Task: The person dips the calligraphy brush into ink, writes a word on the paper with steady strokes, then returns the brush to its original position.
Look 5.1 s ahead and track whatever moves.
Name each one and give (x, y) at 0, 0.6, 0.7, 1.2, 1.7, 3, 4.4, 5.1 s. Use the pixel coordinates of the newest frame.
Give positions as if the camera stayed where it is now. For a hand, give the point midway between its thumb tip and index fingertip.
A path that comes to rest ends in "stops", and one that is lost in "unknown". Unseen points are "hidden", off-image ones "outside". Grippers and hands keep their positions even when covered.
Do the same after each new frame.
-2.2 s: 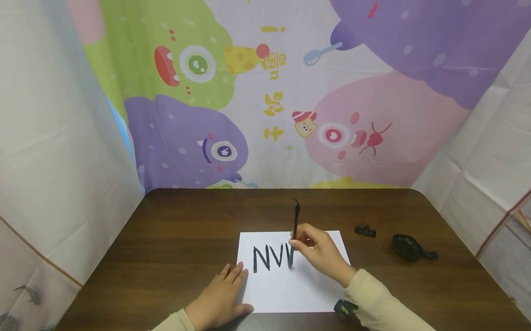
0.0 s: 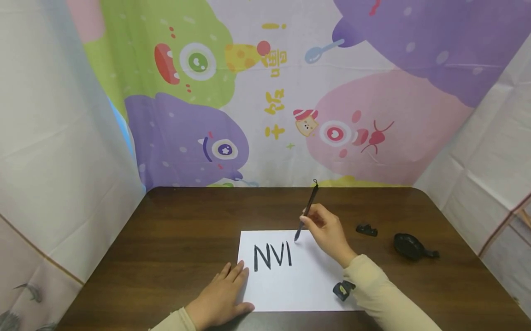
black calligraphy brush: (306, 212) (305, 215) (305, 216) (304, 218) (304, 221) (304, 231) (311, 211) (312, 213)
right hand: (298, 215) (297, 216) (297, 217) (296, 219) (297, 222) (297, 233) (303, 213) (303, 215)

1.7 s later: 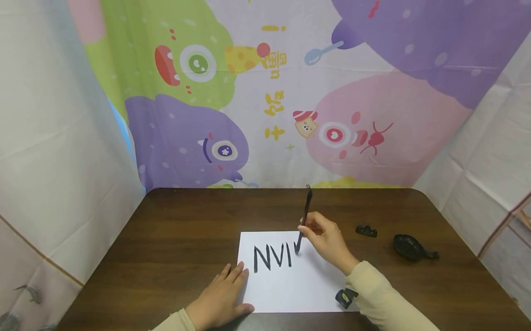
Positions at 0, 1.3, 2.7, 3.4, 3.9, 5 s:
black calligraphy brush: (304, 222) (304, 231) (311, 212) (311, 214) (315, 215) (312, 221)
right hand: (296, 223) (297, 233) (302, 214) (303, 216) (306, 217) (304, 224)

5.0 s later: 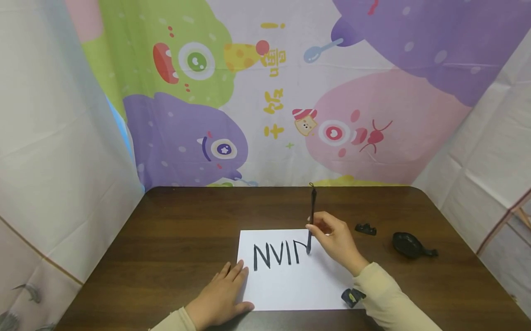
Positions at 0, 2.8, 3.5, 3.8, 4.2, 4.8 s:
black calligraphy brush: (311, 220) (325, 207) (324, 209) (324, 211) (324, 213) (324, 216)
right hand: (304, 222) (316, 209) (315, 211) (315, 212) (315, 214) (314, 217)

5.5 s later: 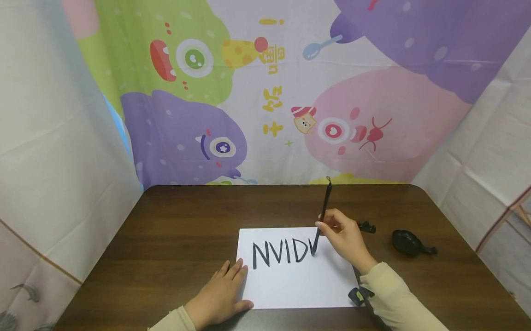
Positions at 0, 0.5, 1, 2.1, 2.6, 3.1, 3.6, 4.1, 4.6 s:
black calligraphy brush: (322, 218) (322, 222) (322, 223) (333, 207) (330, 207) (326, 211) (324, 213) (324, 216) (323, 220)
right hand: (313, 220) (313, 222) (313, 224) (323, 209) (320, 209) (317, 212) (316, 215) (315, 218) (314, 222)

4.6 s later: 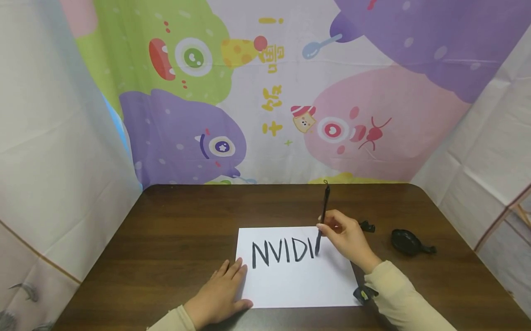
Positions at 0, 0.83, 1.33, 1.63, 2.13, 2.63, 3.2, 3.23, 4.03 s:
black calligraphy brush: (322, 220) (330, 213) (335, 204) (333, 205) (332, 206) (333, 208) (335, 210) (335, 210) (340, 216)
right hand: (314, 221) (320, 215) (325, 206) (323, 206) (323, 207) (323, 209) (325, 213) (325, 213) (331, 219)

